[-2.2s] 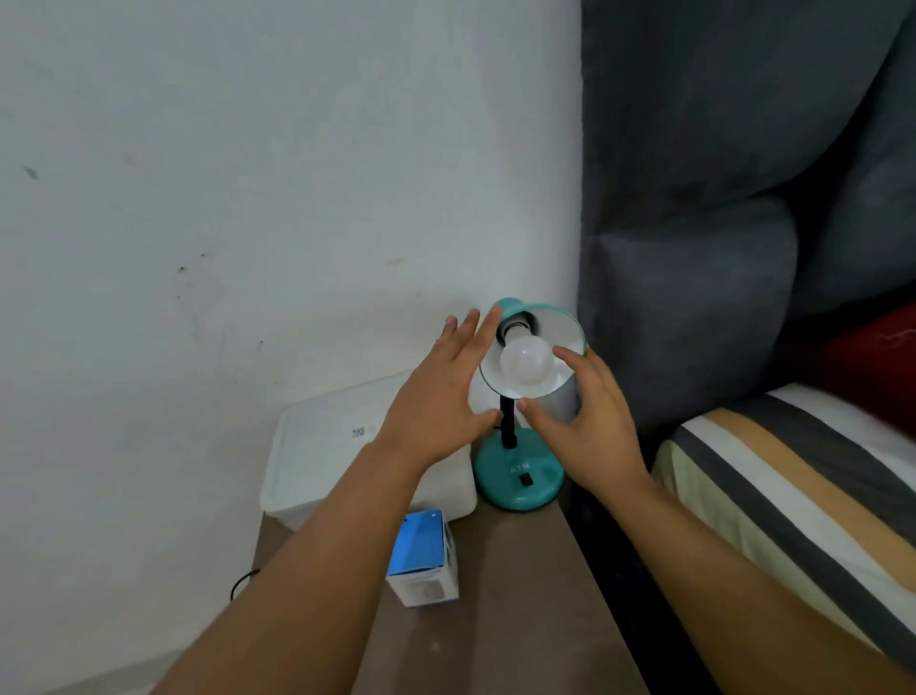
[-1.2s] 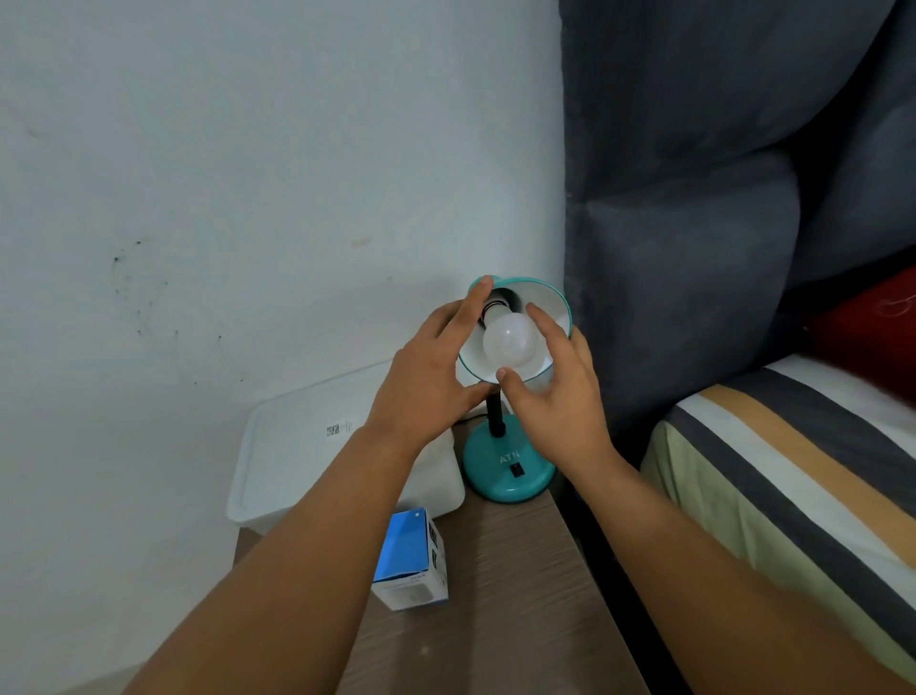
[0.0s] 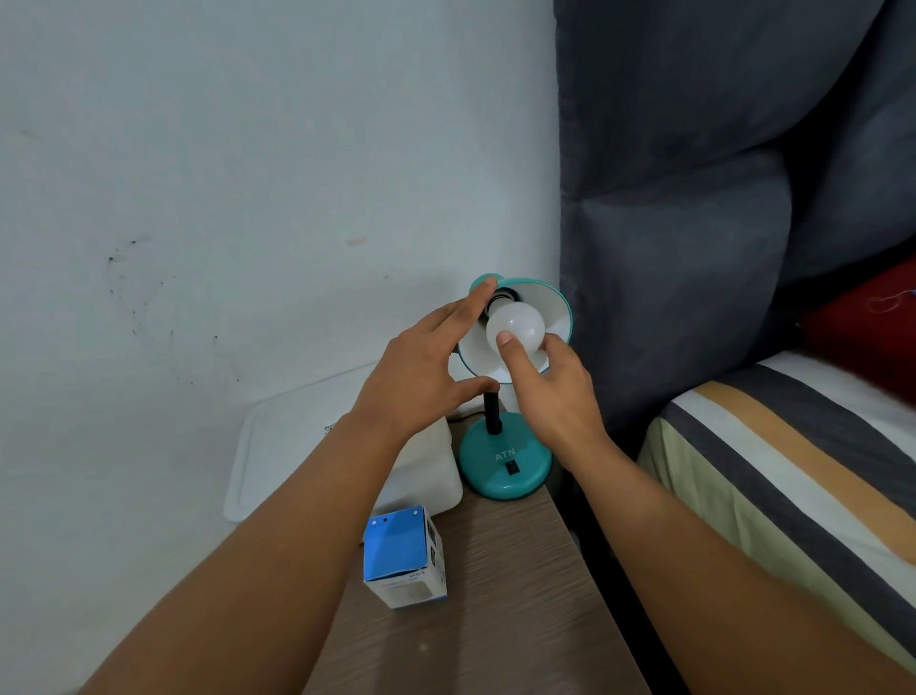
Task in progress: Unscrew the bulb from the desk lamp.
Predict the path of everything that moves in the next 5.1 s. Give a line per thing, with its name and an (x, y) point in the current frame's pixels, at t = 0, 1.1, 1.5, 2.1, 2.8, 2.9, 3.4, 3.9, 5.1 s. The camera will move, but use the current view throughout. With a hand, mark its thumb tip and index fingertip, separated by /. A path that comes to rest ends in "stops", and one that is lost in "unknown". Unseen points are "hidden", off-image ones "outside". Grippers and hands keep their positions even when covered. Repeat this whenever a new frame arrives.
white light bulb: (514, 325) (508, 339) stops
right hand: (507, 332)/(509, 343) (483, 349)/(512, 342) (478, 347)/(512, 356) (479, 352)/(518, 325) (488, 368)/(527, 306) (478, 360)/(538, 302) (486, 361)/(536, 308) (488, 361)/(536, 309) (487, 356)/(531, 330)

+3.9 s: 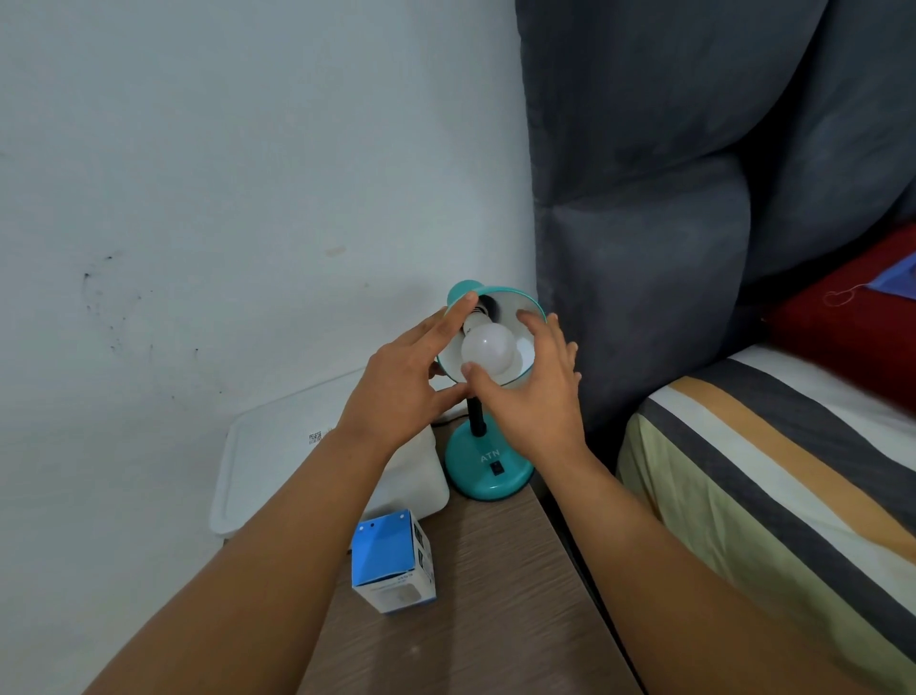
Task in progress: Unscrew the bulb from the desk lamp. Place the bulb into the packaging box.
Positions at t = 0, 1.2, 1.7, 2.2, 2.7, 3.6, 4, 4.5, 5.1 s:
white light bulb: (488, 345) (489, 347) (487, 347) (489, 347) (494, 347) (507, 357) (534, 423) (529, 555) (505, 529)
left hand: (479, 385)/(469, 292) (481, 387)/(469, 293) (482, 386)/(472, 293) (480, 385)/(469, 292) (480, 385)/(469, 294) (478, 385)/(460, 287) (478, 454)/(413, 369) (498, 634)/(467, 554) (521, 619)/(479, 550)
right hand: (467, 364)/(513, 312) (466, 359)/(508, 333) (466, 357)/(506, 332) (463, 357)/(510, 334) (476, 373)/(511, 320) (488, 380)/(528, 331) (512, 456)/(553, 397) (513, 587)/(540, 527) (493, 555)/(518, 507)

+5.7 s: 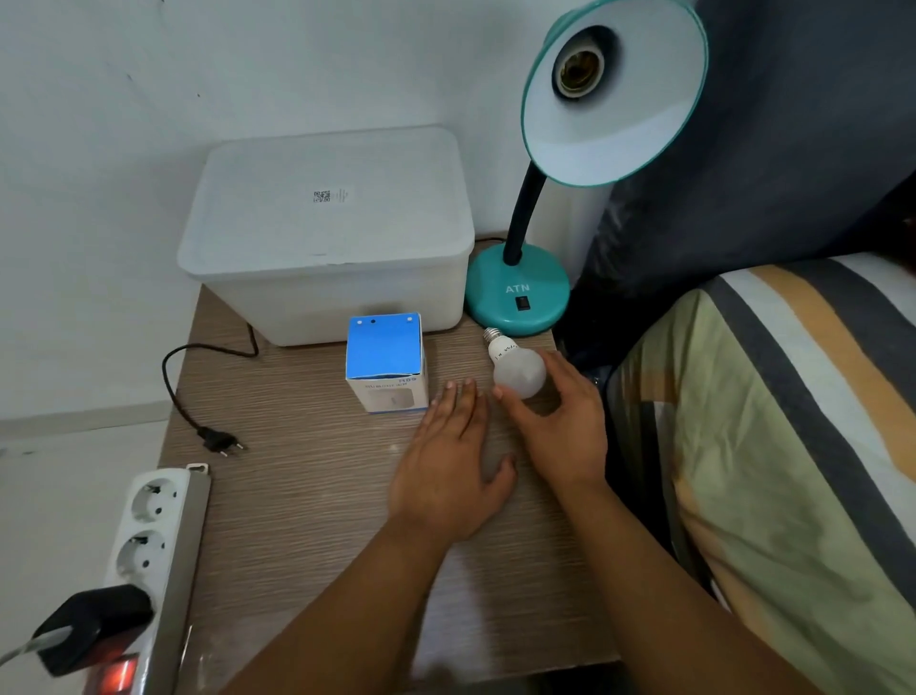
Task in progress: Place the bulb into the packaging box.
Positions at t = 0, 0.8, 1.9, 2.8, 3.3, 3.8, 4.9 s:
white light bulb: (517, 368) (501, 388) stops
left hand: (511, 452)/(483, 383) (511, 453)/(483, 383) (401, 385)/(339, 331) (396, 386)/(341, 319) (392, 385)/(337, 315) (387, 380)/(329, 315) (400, 370)/(329, 267)
right hand: (498, 386)/(529, 353) (500, 404)/(556, 354) (410, 379)/(412, 341) (397, 363)/(418, 308) (400, 340)/(420, 303) (403, 298)/(434, 283) (391, 343)/(406, 301)

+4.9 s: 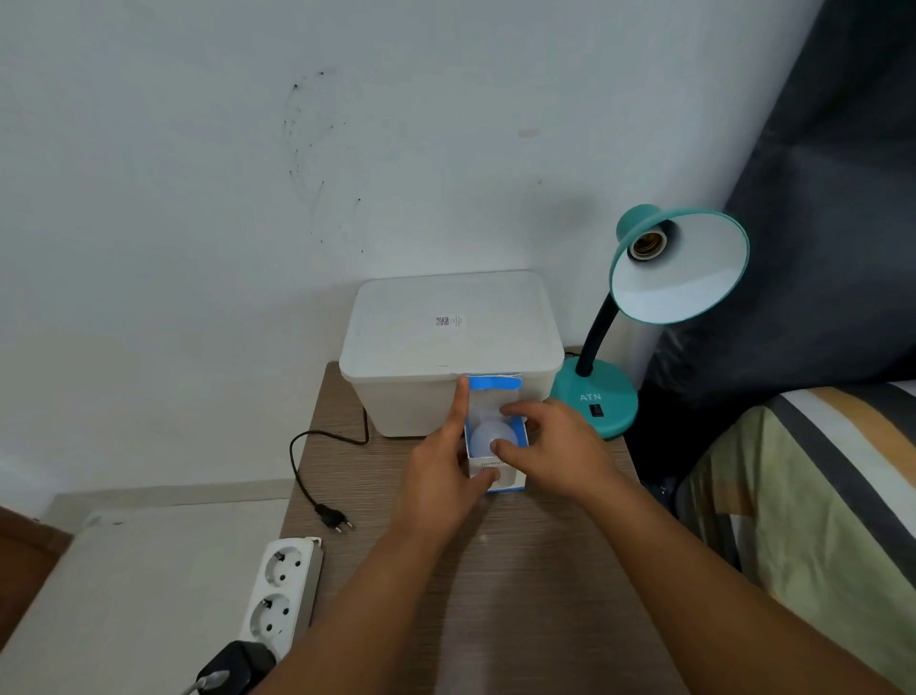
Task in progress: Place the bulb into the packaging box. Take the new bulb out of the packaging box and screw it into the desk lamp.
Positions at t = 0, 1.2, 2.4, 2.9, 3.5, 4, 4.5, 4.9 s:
white light bulb: (491, 438) (495, 423) (585, 449) (606, 449) (711, 402) (701, 308) (691, 279) (680, 277)
left hand: (495, 462)/(452, 375) (499, 465)/(454, 376) (493, 469)/(474, 409) (492, 467)/(473, 414) (506, 452)/(492, 390) (629, 352)/(627, 214) (628, 308)/(666, 193) (636, 312)/(662, 196)
right hand: (491, 438)/(501, 403) (482, 420)/(501, 403) (589, 464)/(589, 422) (616, 459)/(627, 411) (670, 434)/(728, 371) (665, 337)/(722, 279) (662, 314)/(712, 257) (646, 310)/(696, 260)

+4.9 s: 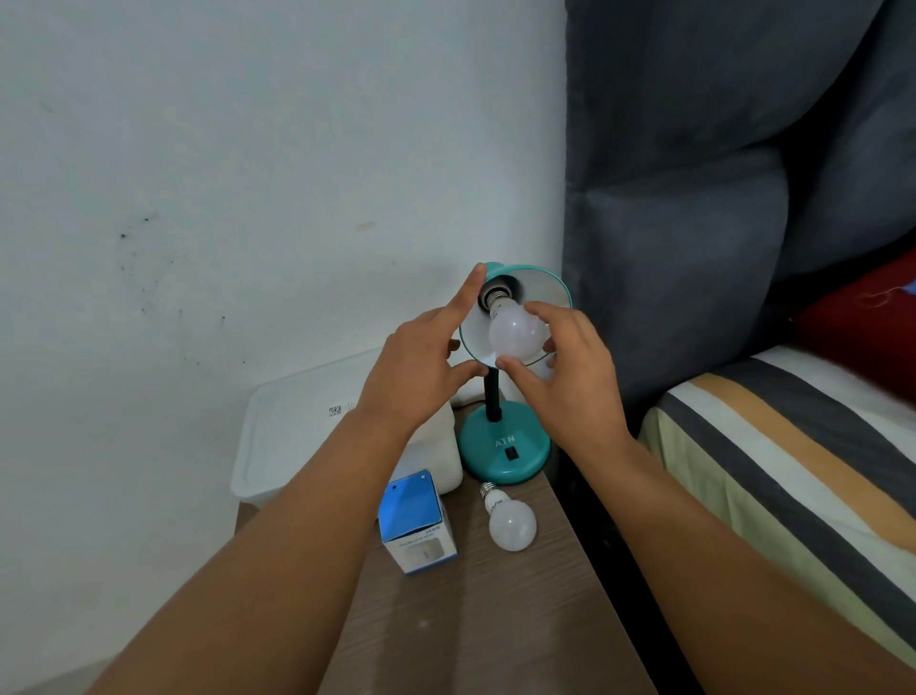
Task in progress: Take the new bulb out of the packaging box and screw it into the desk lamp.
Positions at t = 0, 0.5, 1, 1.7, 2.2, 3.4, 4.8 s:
right hand: (501, 362)/(529, 308) (489, 338)/(533, 307) (489, 360)/(535, 306) (505, 347)/(528, 291) (500, 343)/(529, 295) (499, 337)/(547, 298) (499, 352)/(540, 302)

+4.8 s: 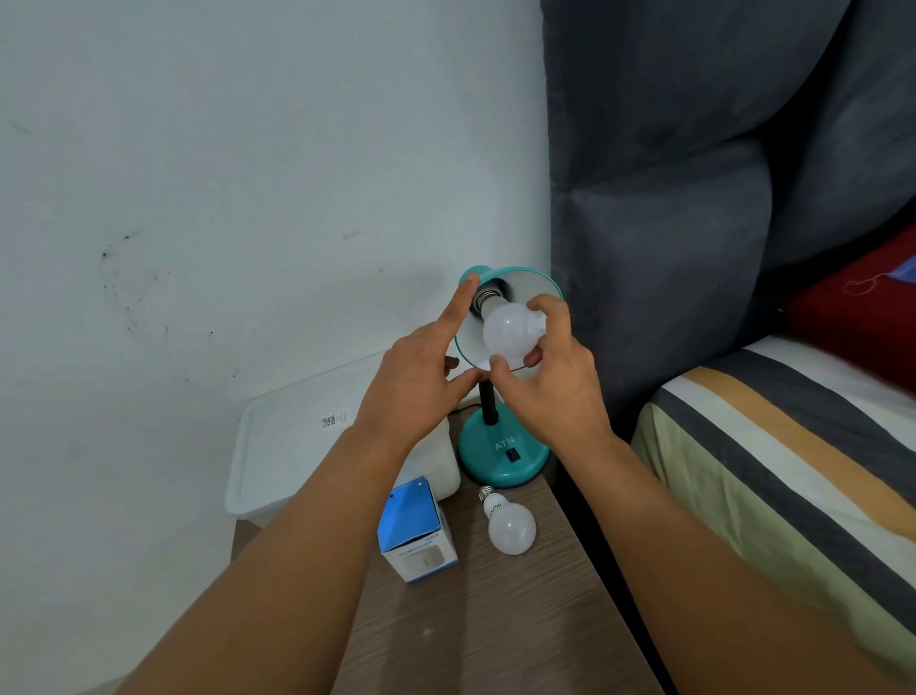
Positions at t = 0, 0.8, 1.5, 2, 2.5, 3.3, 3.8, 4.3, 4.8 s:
right hand: (489, 357)/(528, 304) (486, 353)/(530, 303) (500, 331)/(532, 313) (496, 338)/(541, 302) (492, 358)/(531, 306) (491, 354)/(532, 308) (495, 348)/(531, 309) (504, 331)/(532, 331) (497, 341)/(541, 312)

